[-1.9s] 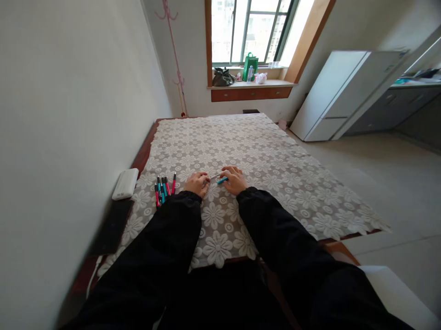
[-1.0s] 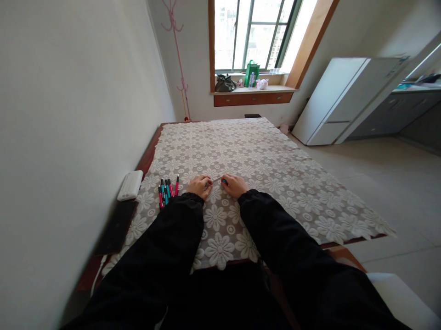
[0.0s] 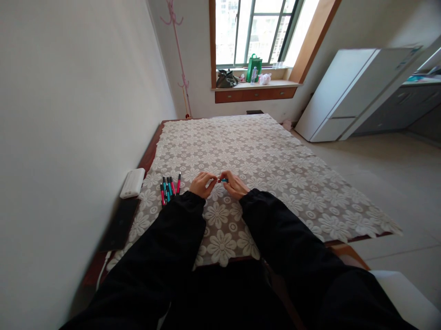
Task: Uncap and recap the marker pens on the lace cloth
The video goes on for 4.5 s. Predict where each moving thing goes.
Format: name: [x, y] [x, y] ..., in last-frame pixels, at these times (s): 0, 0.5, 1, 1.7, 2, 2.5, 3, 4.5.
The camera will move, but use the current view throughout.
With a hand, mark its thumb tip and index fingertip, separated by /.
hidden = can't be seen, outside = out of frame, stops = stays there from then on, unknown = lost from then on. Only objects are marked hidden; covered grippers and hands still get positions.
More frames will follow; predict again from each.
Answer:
teal pen: [225, 181] [224, 180] [223, 182] [227, 177] [224, 178] [226, 176] [228, 176] [234, 175]
right hand: [224, 184]/[220, 179] [222, 182]/[220, 180] [220, 184]/[218, 182] [226, 174]/[227, 170] [224, 177]/[225, 173] [223, 179]/[220, 176] [227, 178]/[222, 177] [234, 178]/[232, 177]

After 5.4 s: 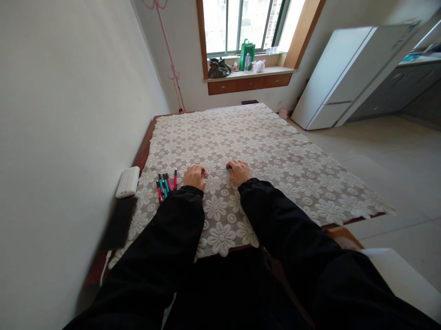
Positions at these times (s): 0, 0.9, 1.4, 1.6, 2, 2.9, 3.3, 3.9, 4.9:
thin pen refill: hidden [214, 170] [225, 158] [224, 158] [218, 167] [217, 168] [217, 167] [215, 168] [215, 171]
right hand: [230, 170]/[226, 169] [224, 173]/[218, 173] [223, 166]/[223, 164] [222, 167]/[222, 164] [223, 170]/[220, 167] [224, 170]/[220, 169] [224, 170]/[219, 169] [222, 170]/[218, 170] [221, 174]/[215, 172]

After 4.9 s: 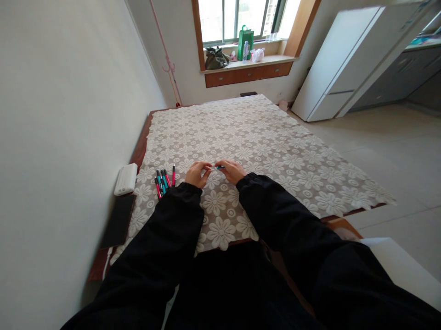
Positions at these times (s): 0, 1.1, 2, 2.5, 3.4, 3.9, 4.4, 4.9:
teal pen: [220, 167] [223, 158] [225, 162] [218, 167] stops
black pen cap section: hidden [200, 163] [202, 164] [207, 168] [210, 169] [210, 170] [212, 168] [213, 166]
thin pen refill: [213, 166] [219, 153] [215, 163] hidden hidden hidden hidden hidden
left hand: [209, 170]/[210, 167] [201, 165]/[202, 161] [204, 166]/[205, 163] [210, 170]/[211, 166] [213, 172]/[213, 168] [212, 170]/[213, 168] [210, 167]/[209, 167] [209, 167]/[209, 166]
right hand: [220, 169]/[214, 167] [222, 159]/[223, 157] [222, 163]/[219, 162] [218, 168]/[214, 166] [217, 171]/[214, 171] [216, 171]/[215, 169] [217, 169]/[216, 168] [218, 168]/[217, 168]

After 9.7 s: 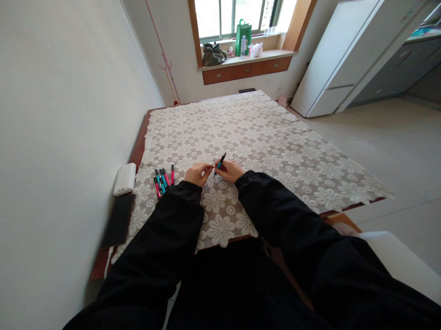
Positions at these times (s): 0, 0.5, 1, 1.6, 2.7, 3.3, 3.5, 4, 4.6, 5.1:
teal pen: [220, 164] [222, 163] [223, 168] [227, 168] [227, 170] [226, 170] [227, 171] [228, 167] [222, 165] [222, 165]
black pen cap section: [223, 157] [227, 155] [228, 164] [233, 166] [234, 167] [232, 168] [231, 170] [231, 168] [220, 160] [219, 160]

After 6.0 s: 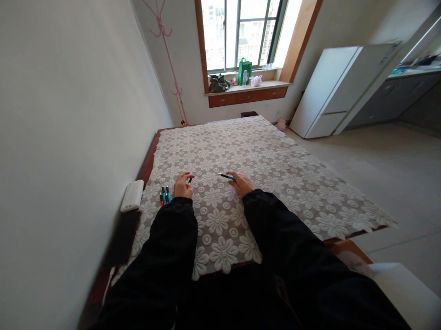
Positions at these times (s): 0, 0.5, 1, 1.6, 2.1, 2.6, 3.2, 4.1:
red pen: [188, 182] [193, 188] [214, 183] [216, 183] stops
left hand: [188, 186]/[194, 178] [193, 180]/[187, 172] [206, 185]/[201, 177] [210, 185]/[203, 184] [211, 187]/[209, 184] stops
right hand: [229, 181]/[226, 175] [232, 179]/[227, 176] [223, 187]/[221, 184] [223, 187]/[222, 185] [222, 187]/[224, 188] [222, 187]/[222, 187] stops

